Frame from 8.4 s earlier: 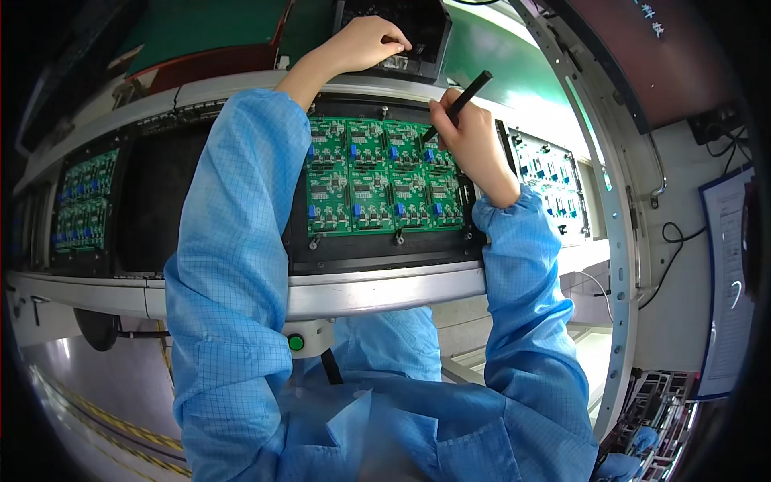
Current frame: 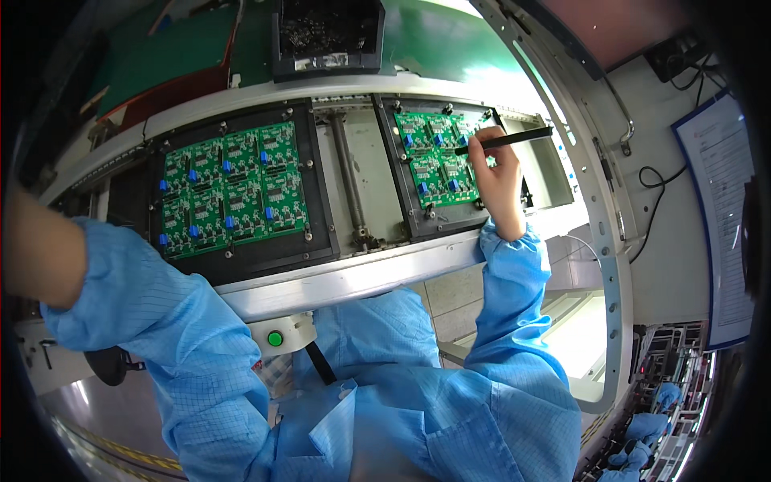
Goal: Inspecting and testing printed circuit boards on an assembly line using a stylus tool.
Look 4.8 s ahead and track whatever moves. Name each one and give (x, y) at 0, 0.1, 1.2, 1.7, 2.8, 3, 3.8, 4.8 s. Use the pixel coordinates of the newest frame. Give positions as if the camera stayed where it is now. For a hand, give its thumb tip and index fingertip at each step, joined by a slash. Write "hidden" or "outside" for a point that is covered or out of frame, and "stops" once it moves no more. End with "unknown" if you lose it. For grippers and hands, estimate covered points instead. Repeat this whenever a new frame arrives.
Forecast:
black stylus: (504, 140) (494, 130) hidden (350, 55) (439, 184) (431, 185) (435, 156) hidden
right hand: (467, 138)/(470, 142) (465, 114)/(468, 120) (348, 35)/(350, 35) (382, 49)/(378, 43) (445, 198)/(439, 180) (438, 197)/(432, 181) (432, 169)/(434, 150) (345, 40)/(343, 33)

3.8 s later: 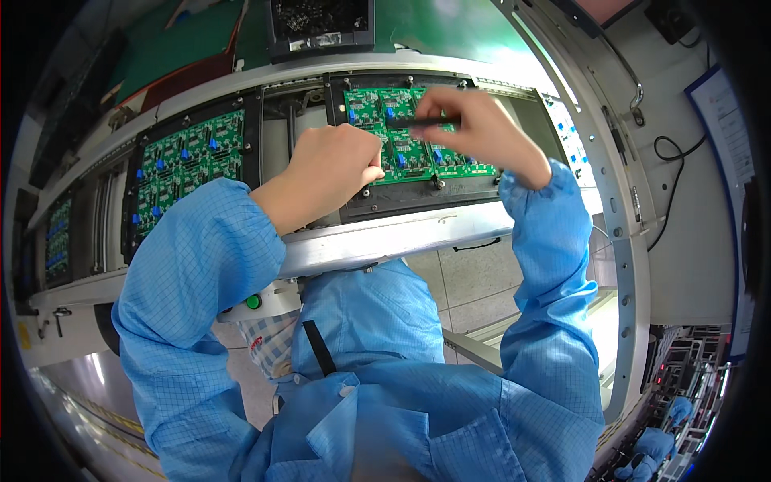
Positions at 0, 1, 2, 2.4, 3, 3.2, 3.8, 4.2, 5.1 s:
black stylus: (422, 122) hidden (515, 149) (471, 153) (459, 155) (455, 160) (501, 143) (501, 141) (479, 82)
black carrier tray with green circuit boards: (416, 135) (416, 135) (416, 135) (416, 135) (416, 135) (416, 135) (416, 135) (416, 135) (383, 141)
left hand: (377, 175)/(364, 171) (356, 183)/(344, 172) (358, 35)/(340, 32) (329, 19)/(323, 19) (358, 21)/(355, 19) (391, 63)/(388, 60) (417, 167)/(415, 163) (408, 173)/(405, 167) (310, 204)/(278, 209)
right hand: (418, 135)/(422, 116) (341, 20)/(340, 15) (513, 156)/(516, 147) (484, 166)/(481, 152) (470, 167)/(468, 154) (468, 171)/(464, 157) (497, 143)/(501, 140) (496, 142)/(500, 139) (462, 51)/(443, 63)

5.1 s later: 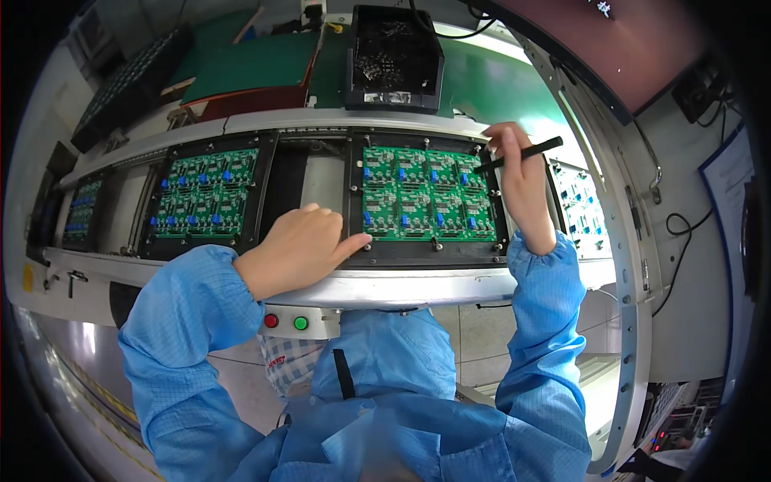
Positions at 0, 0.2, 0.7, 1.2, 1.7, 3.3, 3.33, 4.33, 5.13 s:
black stylus: (518, 155) (465, 125) (436, 107) (449, 128) (452, 136) (395, 216) (395, 216) (428, 141) (445, 164)
black carrier tray with green circuit boards: (426, 195) (450, 195) stops
left hand: (361, 241)/(328, 240) (380, 249)/(359, 236) (391, 106)/(385, 96) (399, 91)/(384, 88) (402, 90)/(397, 90) (320, 2)/(325, 6) (320, 1)/(325, 5) (358, 191)/(350, 176) (366, 197)/(362, 184)
right hand: (508, 128)/(490, 135) (444, 107)/(446, 142) (410, 113)/(427, 122) (417, 128)/(432, 142) (424, 136)/(440, 149) (406, 209)/(386, 202) (407, 211)/(386, 204) (395, 147)/(413, 157) (411, 161)/(427, 179)

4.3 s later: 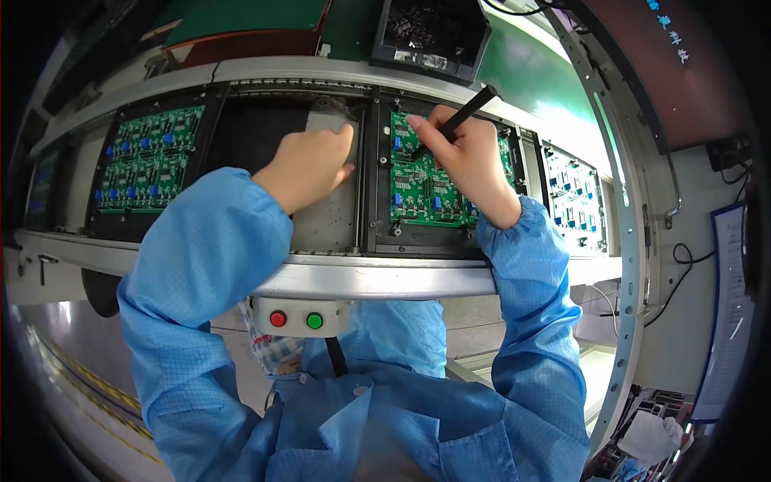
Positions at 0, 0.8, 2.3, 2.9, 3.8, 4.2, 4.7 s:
black stylus: (454, 122) (472, 157) (474, 87) (506, 112) (496, 137) (477, 138) (471, 145)
left hand: (344, 166)/(336, 146) (351, 171)/(347, 154) (343, 178)/(347, 152) (348, 185)/(355, 154) (339, 118)/(338, 111) (334, 122)/(332, 115) (324, 119)/(327, 116)
right hand: (410, 122)/(428, 137) (428, 144)/(443, 169) (447, 83)/(458, 95) (475, 105)/(484, 123) (463, 136)/(476, 146) (447, 136)/(460, 149) (436, 145)/(452, 154)

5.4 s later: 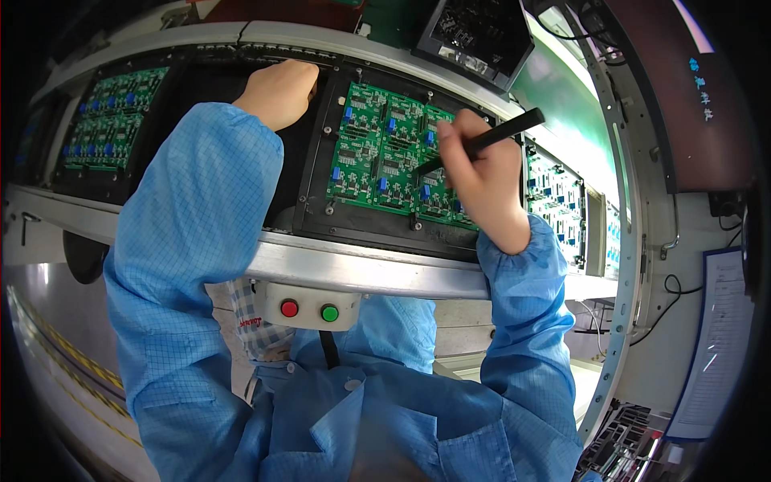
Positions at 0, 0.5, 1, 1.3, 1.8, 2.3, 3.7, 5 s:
black stylus: (479, 142) (445, 147) (497, 72) (461, 63) (482, 91) (468, 109) (401, 193) (336, 83)
left hand: (300, 94)/(302, 91) (276, 95)/(277, 90) (280, 87)/(285, 88) (264, 67)/(268, 68) (267, 68)/(271, 69) (271, 73)/(272, 71) (258, 72)/(259, 67) (195, 67)/(196, 64)
right hand: (433, 132)/(446, 152) (390, 138)/(408, 158) (456, 62)/(463, 84) (435, 53)/(442, 69) (449, 81)/(451, 98) (432, 103)/(440, 119) (380, 190)/(383, 172) (278, 110)/(305, 112)

